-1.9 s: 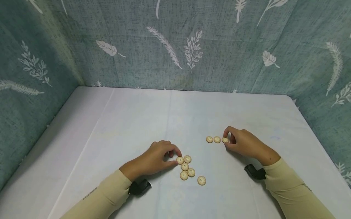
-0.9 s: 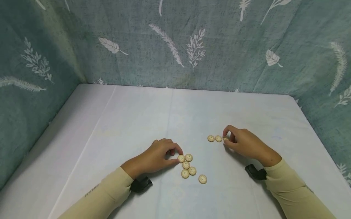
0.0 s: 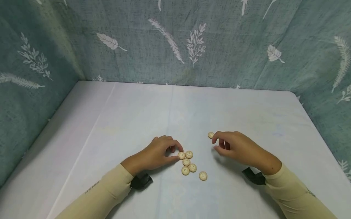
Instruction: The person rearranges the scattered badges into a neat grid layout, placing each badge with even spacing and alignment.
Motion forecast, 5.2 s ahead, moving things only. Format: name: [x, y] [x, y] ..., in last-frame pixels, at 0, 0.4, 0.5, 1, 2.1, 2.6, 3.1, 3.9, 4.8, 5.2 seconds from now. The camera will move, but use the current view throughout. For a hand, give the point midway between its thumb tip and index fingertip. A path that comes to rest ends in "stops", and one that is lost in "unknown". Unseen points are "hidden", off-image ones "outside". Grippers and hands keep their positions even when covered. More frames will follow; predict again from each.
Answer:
round cream button badge: [203, 176] [203, 176] [203, 176] [203, 176] [203, 176] [203, 176] [203, 176] [203, 175] [203, 171] [205, 164]
right hand: [209, 146] [203, 158] [202, 161] [198, 170] [198, 176] [199, 176] [199, 176] [199, 175] [198, 171] [200, 165]

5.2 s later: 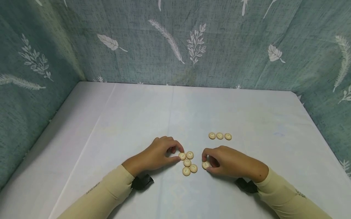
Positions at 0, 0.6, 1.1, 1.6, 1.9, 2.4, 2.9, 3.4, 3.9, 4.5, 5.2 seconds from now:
round cream button badge: [206, 165] [208, 159] [210, 152] [212, 147] stops
right hand: [201, 166] [203, 159] [206, 152] [207, 148] [208, 145] [208, 145] [208, 145] [208, 144] [208, 144] [202, 151] [194, 164]

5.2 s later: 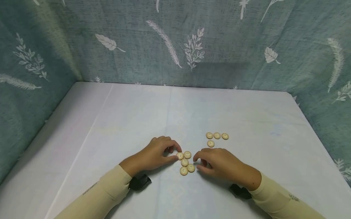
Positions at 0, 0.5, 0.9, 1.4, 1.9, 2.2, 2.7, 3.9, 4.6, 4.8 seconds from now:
round cream button badge: [191, 168] [191, 168] [187, 171] [189, 172] [189, 173] [190, 173] [191, 174] [194, 176] stops
right hand: [192, 164] [182, 169] [181, 172] [183, 173] [184, 175] [184, 175] [186, 176] [188, 176] stops

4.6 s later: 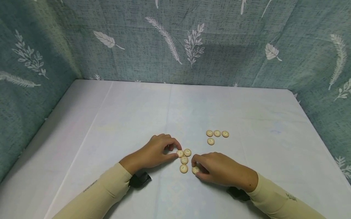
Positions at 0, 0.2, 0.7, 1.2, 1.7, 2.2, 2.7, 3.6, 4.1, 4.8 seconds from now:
round cream button badge: [196, 170] [196, 169] [198, 166] [206, 156] [211, 151] [215, 146] [216, 144] [218, 142] stops
right hand: [191, 170] [191, 170] [194, 166] [201, 157] [206, 152] [210, 147] [211, 145] [213, 143] stops

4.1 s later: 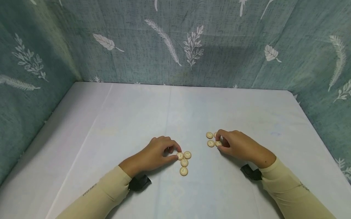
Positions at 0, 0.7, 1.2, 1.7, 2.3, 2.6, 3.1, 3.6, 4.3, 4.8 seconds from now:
right hand: [213, 145] [213, 144] [213, 144] [212, 143] [204, 149] [200, 153] [195, 157] [186, 155] stops

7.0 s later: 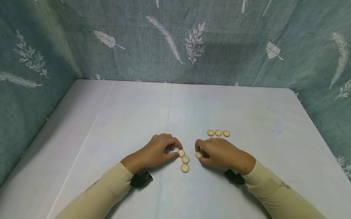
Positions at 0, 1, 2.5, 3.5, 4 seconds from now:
round cream button badge: [199, 155] [203, 151] stops
right hand: [194, 155] [199, 150] stops

